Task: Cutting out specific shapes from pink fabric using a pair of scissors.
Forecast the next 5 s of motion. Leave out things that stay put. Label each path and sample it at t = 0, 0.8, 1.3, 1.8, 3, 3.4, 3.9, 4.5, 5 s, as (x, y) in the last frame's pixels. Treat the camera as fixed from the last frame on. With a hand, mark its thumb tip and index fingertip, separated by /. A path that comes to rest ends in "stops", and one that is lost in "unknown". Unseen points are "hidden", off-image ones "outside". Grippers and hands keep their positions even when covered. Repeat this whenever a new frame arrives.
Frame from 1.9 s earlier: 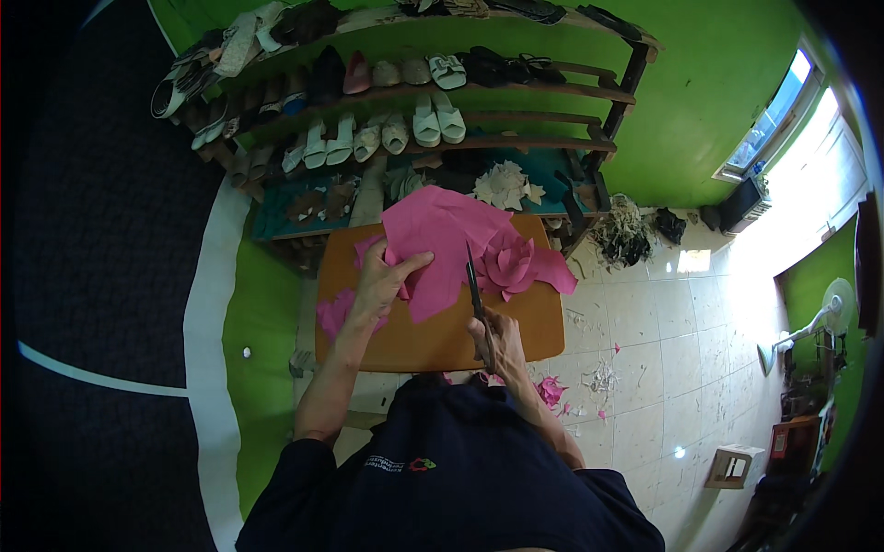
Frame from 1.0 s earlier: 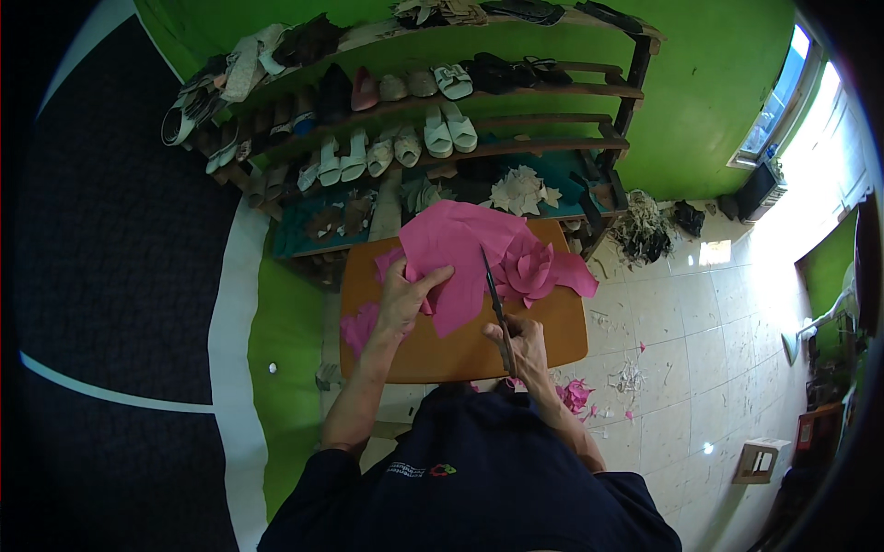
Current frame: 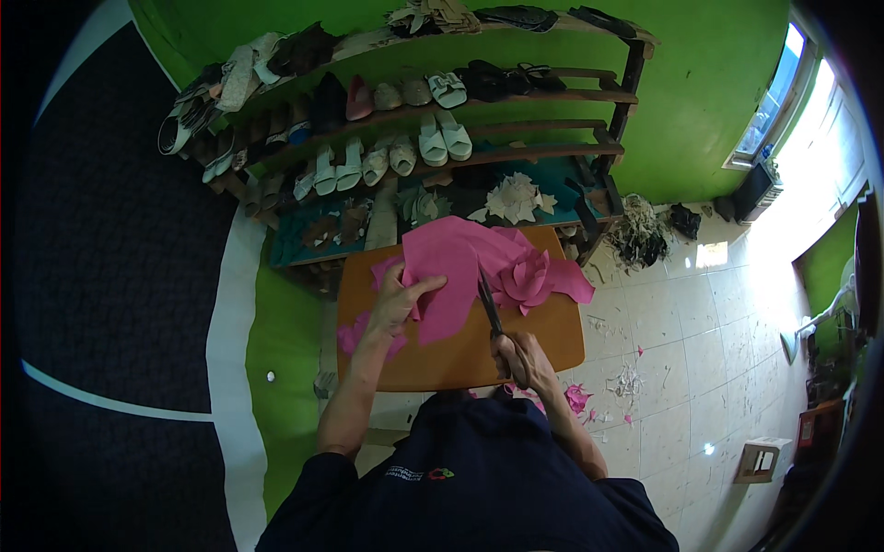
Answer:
pink fabric piece: (450, 266) (495, 275) (468, 270) (492, 270) (453, 261) (436, 260) (439, 258) (447, 258) (464, 253)
left hand: (445, 282)/(440, 264) (461, 321)/(461, 306) (455, 313)/(462, 294) (455, 312)/(469, 308) (458, 277)/(445, 259) (453, 276)/(438, 255) (456, 279)/(441, 255) (466, 284)/(450, 259) (460, 276)/(449, 253)
right hand: (491, 337)/(499, 357) (487, 326)/(496, 353) (488, 329)/(499, 356) (484, 335)/(499, 352) (466, 332)/(491, 349) (470, 329)/(485, 349) (465, 334)/(493, 352) (473, 329)/(495, 346) (480, 326)/(495, 352)

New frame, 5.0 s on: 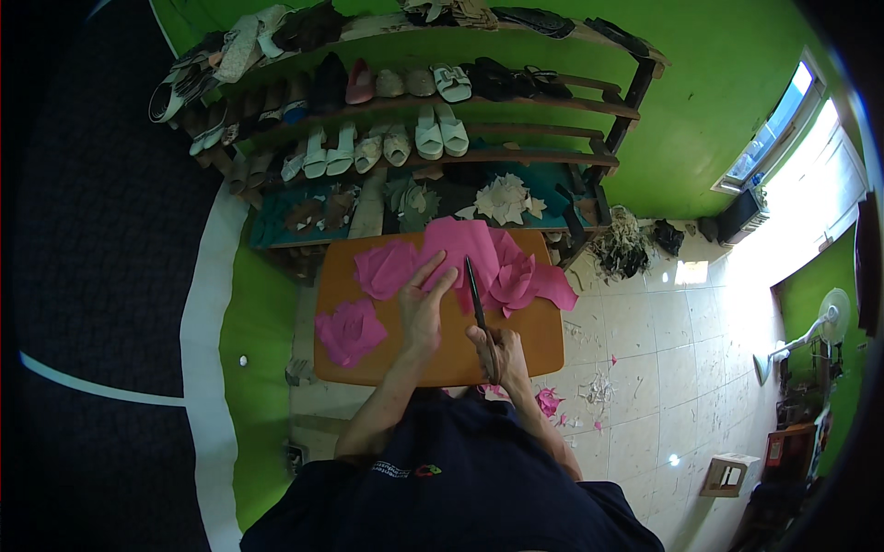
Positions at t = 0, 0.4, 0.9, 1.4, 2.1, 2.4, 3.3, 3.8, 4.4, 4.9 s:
pink fabric piece: (459, 253) (480, 261) (478, 242) (479, 252) (486, 258) (482, 254) (474, 256) (479, 263) stops
left hand: (454, 276)/(443, 251) (457, 276)/(456, 250) (469, 266)/(460, 234) (466, 266)/(460, 230) (466, 276)/(473, 239) (463, 275)/(471, 237) (455, 270)/(461, 232) (462, 286)/(474, 241) (455, 281)/(470, 244) (460, 289)/(473, 248)
right hand: (469, 329)/(481, 355) (486, 331)/(482, 355) (478, 316)/(475, 338) (483, 309)/(482, 338) (475, 329)/(495, 345) (472, 330)/(491, 347) (470, 336)/(492, 351) (473, 330)/(491, 349) (476, 334)/(485, 352) (477, 325)/(486, 346)

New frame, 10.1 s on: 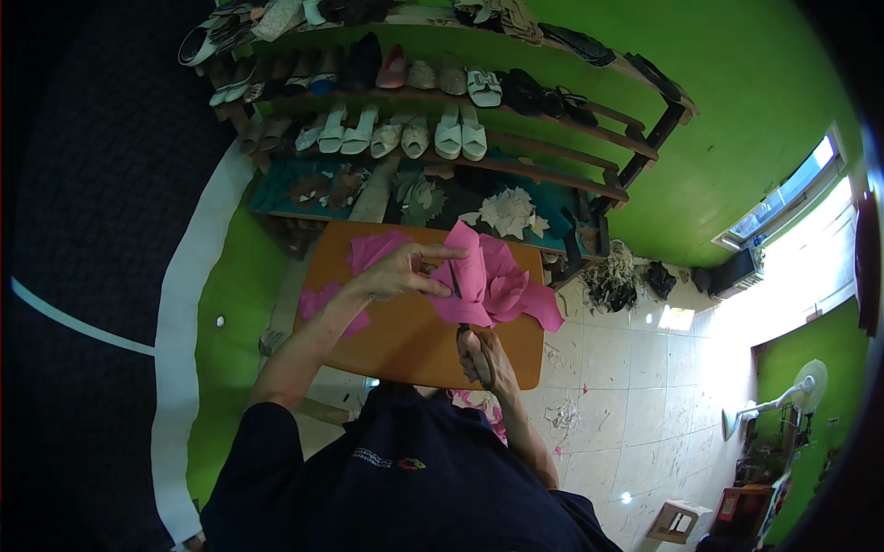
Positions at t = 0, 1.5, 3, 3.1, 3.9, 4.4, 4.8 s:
left hand: (446, 300)/(468, 258) (449, 294)/(464, 253) (447, 284)/(452, 247) (447, 282)/(452, 246) (444, 288)/(449, 247) stops

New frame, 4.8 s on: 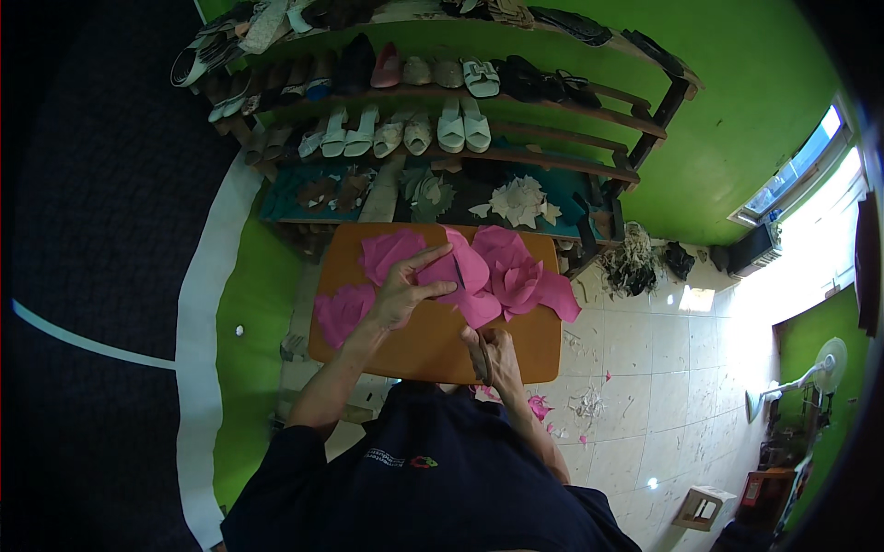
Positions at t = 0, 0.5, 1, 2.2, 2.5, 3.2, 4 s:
black scissors: (471, 319) (467, 322) (469, 324) (488, 325) (491, 321) (490, 317) (488, 312)
left hand: (451, 291)/(452, 249) (445, 288)/(450, 250) (450, 305)/(459, 258) (431, 306)/(438, 292) (460, 294)/(467, 274) (476, 271)/(465, 245) (474, 273)/(463, 249)
right hand: (460, 328)/(477, 358) (456, 337)/(478, 366) (459, 334)/(470, 353) (479, 333)/(491, 357) (481, 327)/(487, 350) (477, 321)/(486, 342) (473, 320)/(488, 346)

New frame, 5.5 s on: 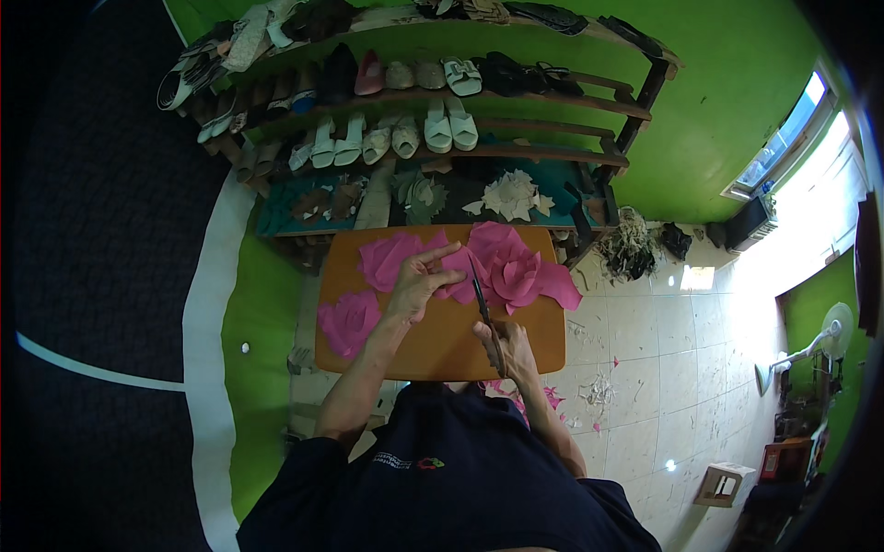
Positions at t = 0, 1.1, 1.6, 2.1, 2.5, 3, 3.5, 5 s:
left hand: (461, 278)/(458, 248) (464, 280)/(463, 248) (467, 283)/(464, 247) (469, 281)/(463, 250) (447, 272)/(446, 249) (457, 298)/(465, 256) (462, 298)/(468, 258) (465, 275)/(452, 250)

